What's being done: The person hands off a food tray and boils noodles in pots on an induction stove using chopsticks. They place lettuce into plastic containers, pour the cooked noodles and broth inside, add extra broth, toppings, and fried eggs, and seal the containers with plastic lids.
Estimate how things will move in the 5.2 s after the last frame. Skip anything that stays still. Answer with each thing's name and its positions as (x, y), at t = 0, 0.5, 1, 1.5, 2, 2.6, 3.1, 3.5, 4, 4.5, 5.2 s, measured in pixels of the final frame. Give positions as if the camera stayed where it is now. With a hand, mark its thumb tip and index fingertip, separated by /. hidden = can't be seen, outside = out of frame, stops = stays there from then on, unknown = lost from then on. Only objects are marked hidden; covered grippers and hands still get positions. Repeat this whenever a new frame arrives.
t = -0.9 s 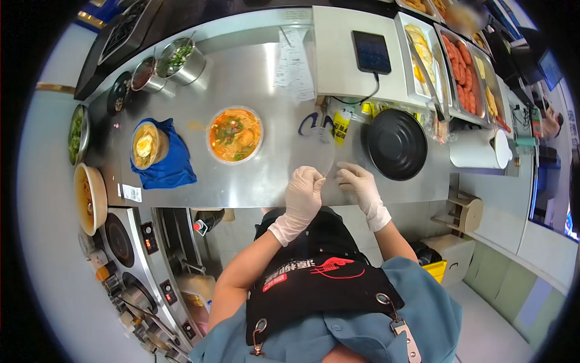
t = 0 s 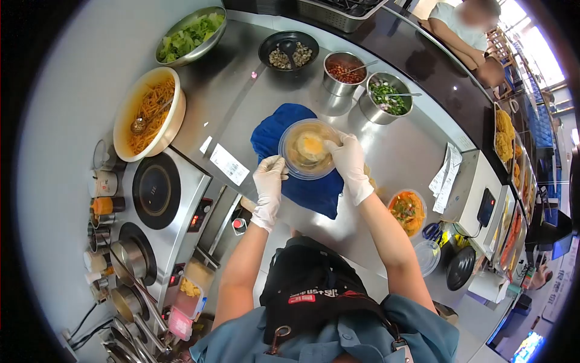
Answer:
clear round plastic lid: (426, 258) (426, 258) (426, 258) (426, 258) (426, 258) (426, 258) (426, 258) (426, 258) (426, 258) (428, 258) (390, 253)
left hand: (282, 159)/(282, 158) (288, 155)/(289, 154) (297, 124)/(297, 126) (325, 120)/(321, 123) (315, 119)/(312, 123) (286, 143)/(288, 150) (297, 167)/(300, 171) (306, 171)/(310, 173) (309, 168)/(304, 124) (304, 172)/(320, 127) (385, 247)/(386, 240)
right hand: (327, 145)/(334, 134) (340, 136)/(338, 135) (338, 136)/(337, 138) (338, 135)/(336, 137) (340, 137)/(339, 140) (337, 159)/(335, 160) (332, 165)/(331, 166) (331, 166)/(329, 170) (319, 167)/(338, 128) (410, 256)/(424, 255) (425, 264)/(423, 264)

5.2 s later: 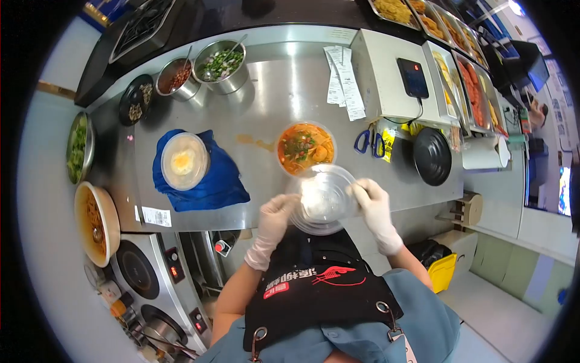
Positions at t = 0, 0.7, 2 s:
clear round plastic lid: (324, 195) (305, 151) (305, 153)
left hand: (293, 200)/(294, 191) (279, 156)/(275, 154) (302, 118)/(301, 124)
right hand: (355, 188)/(354, 189) (332, 136)/(335, 134) (330, 134)/(327, 137)

